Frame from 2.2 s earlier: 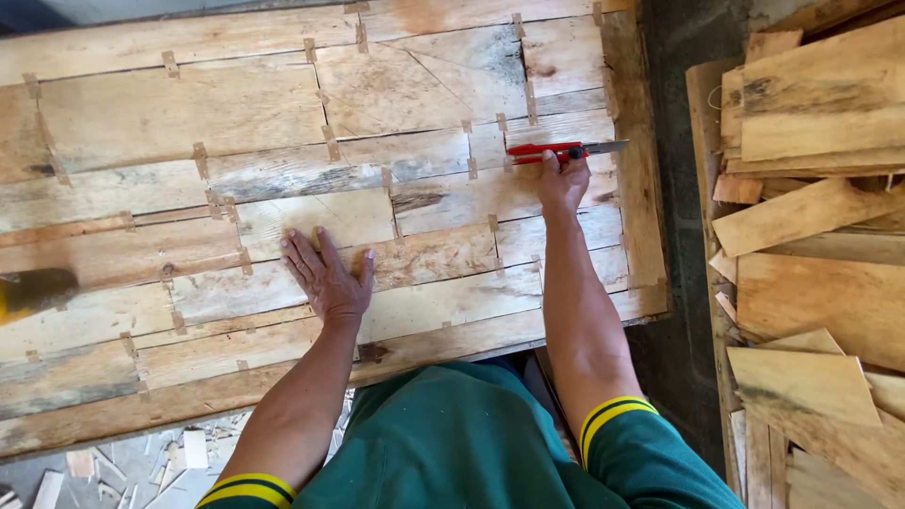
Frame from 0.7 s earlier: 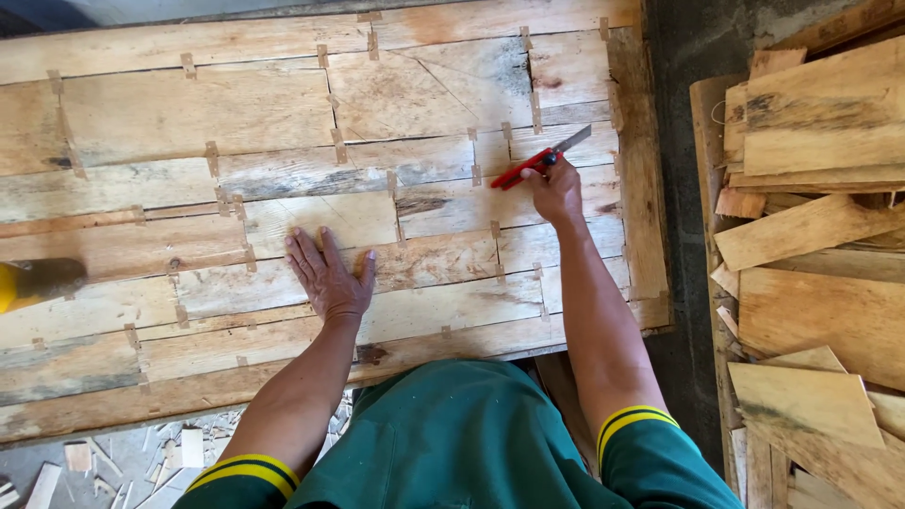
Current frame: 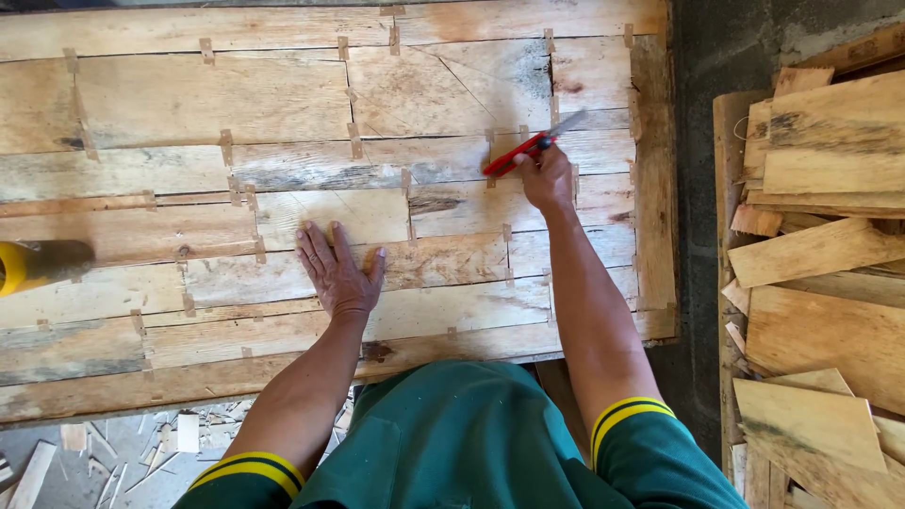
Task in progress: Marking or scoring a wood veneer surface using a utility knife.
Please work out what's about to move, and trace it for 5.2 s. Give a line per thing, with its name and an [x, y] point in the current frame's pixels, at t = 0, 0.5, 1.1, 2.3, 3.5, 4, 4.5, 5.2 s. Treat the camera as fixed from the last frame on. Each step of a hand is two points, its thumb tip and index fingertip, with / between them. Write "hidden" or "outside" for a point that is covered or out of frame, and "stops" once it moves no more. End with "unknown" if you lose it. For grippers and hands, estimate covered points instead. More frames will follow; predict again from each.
red utility knife: [533, 146] [539, 143] [532, 151] [535, 108] [583, 118] [577, 106] [575, 103] [572, 110]
right hand: [519, 156]/[530, 155] [521, 152]/[535, 156] [518, 165]/[528, 161] [518, 117]/[526, 116] [559, 123]/[570, 118] [556, 112]/[567, 110] [561, 105]/[569, 102] [557, 118]/[567, 116]

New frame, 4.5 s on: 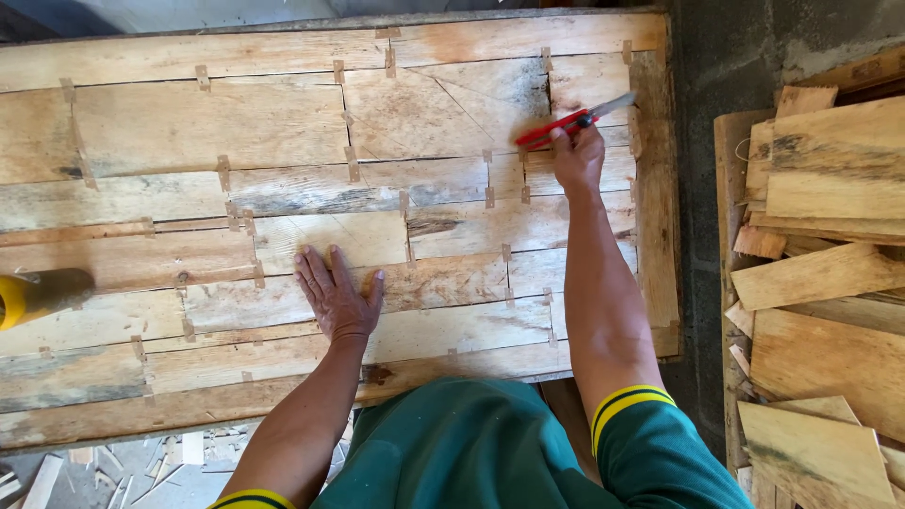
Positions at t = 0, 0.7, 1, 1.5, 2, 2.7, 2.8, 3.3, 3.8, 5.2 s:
red utility knife: [574, 122] [572, 129] [580, 133] [566, 139] [611, 140] [608, 127] [608, 123] [611, 115] [604, 117] [565, 277]
left hand: [381, 269]/[329, 243] [381, 270]/[330, 244] [380, 270]/[329, 243] [380, 270]/[329, 243] [379, 270]/[327, 243] [378, 271]/[327, 243] [378, 271]/[326, 243] [377, 271]/[326, 243] [378, 271]/[327, 244] [376, 233]/[326, 245]
right hand: [560, 124]/[568, 121] [556, 137]/[566, 134] [561, 142]/[570, 140] [551, 149]/[561, 145] [596, 143]/[616, 141] [583, 134]/[597, 136] [591, 124]/[614, 123] [588, 117]/[602, 119] [582, 120]/[596, 124] [552, 276]/[554, 272]

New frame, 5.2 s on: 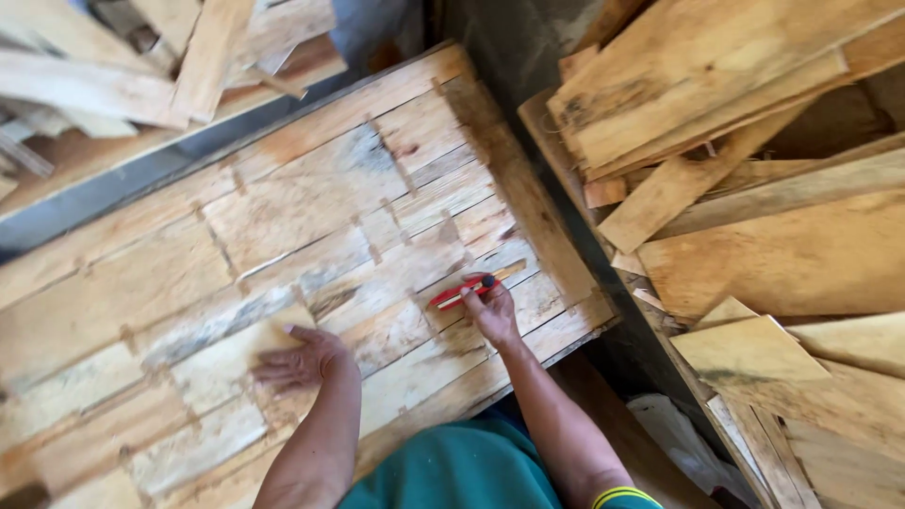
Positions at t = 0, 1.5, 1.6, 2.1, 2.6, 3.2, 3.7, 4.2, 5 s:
red utility knife: [477, 284] [508, 182] [509, 173] [495, 159] [492, 153] [501, 151] [498, 152] [492, 153] [503, 170]
left hand: [291, 321]/[254, 351] [284, 302]/[245, 353] stops
right hand: [464, 288]/[465, 284] [485, 177]/[486, 180] [485, 164]/[486, 169] [479, 149]/[478, 158] [479, 144]/[477, 154] [489, 141]/[486, 154] [484, 139]/[483, 151] [484, 146]/[482, 160] [492, 158]/[489, 176]

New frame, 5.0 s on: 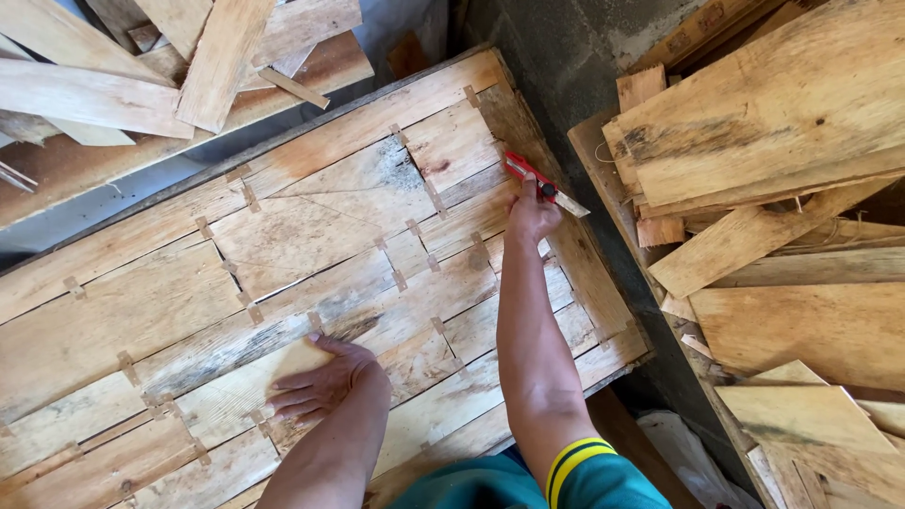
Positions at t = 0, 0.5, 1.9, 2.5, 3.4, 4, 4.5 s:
red utility knife: [543, 185] [549, 199] [546, 198] [524, 150] [510, 104] [519, 118] [514, 112]
right hand: [533, 172]/[527, 191] [535, 182]/[533, 193] [539, 187]/[532, 204] [512, 137]/[507, 150] [500, 96]/[501, 109] [508, 110]/[506, 126] [505, 105]/[507, 116]

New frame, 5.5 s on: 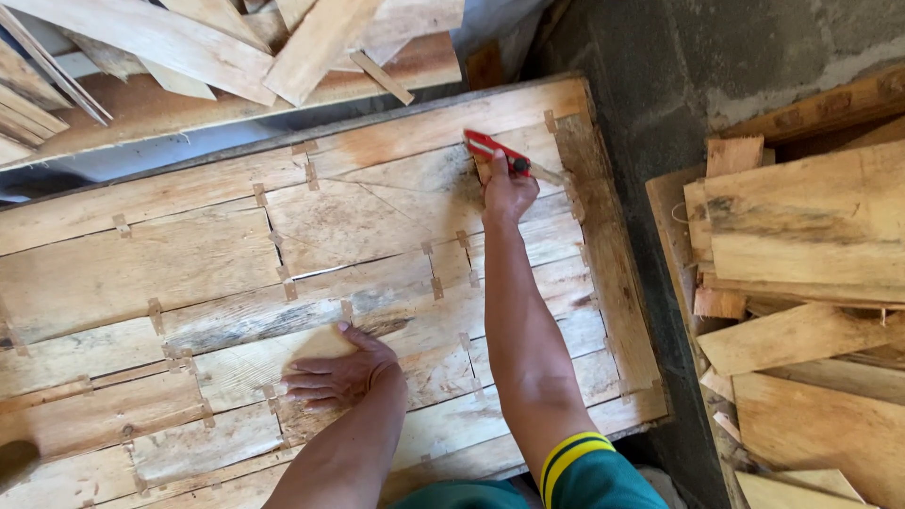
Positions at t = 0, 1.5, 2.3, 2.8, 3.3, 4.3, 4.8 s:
red utility knife: [512, 158] [503, 172] [336, 148] [355, 139] [365, 126] [353, 126] [354, 126]
right hand: [502, 156]/[502, 166] [492, 164]/[496, 168] [322, 151]/[339, 152] [337, 144]/[351, 148] [344, 137]/[354, 138] [329, 133]/[346, 136] [336, 133]/[353, 131]

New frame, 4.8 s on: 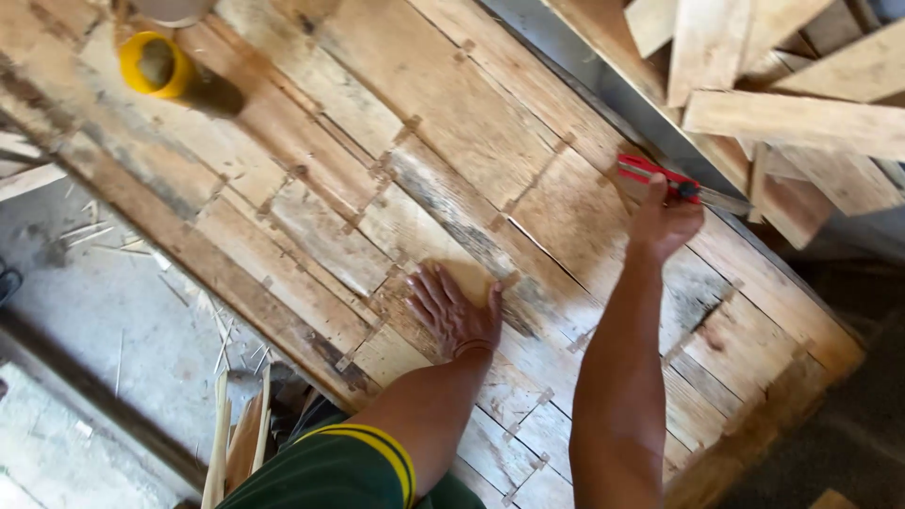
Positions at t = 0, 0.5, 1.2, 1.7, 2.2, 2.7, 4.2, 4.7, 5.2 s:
red utility knife: [679, 185] [689, 192] [692, 211] [629, 312] [591, 298] [530, 421] [522, 430] [527, 437] [514, 440]
left hand: [496, 278]/[430, 260] [493, 275]/[429, 256] [490, 277]/[425, 258] [496, 295]/[430, 271] [457, 327]/[427, 287] [562, 276]/[575, 214] unknown
right hand: [664, 173]/[669, 184] [667, 178]/[673, 186] [672, 197]/[689, 208] [612, 298]/[613, 308] [575, 287]/[580, 291] [516, 410]/[515, 408] [513, 421]/[508, 422] [518, 427]/[517, 428] [509, 434]/[504, 434]

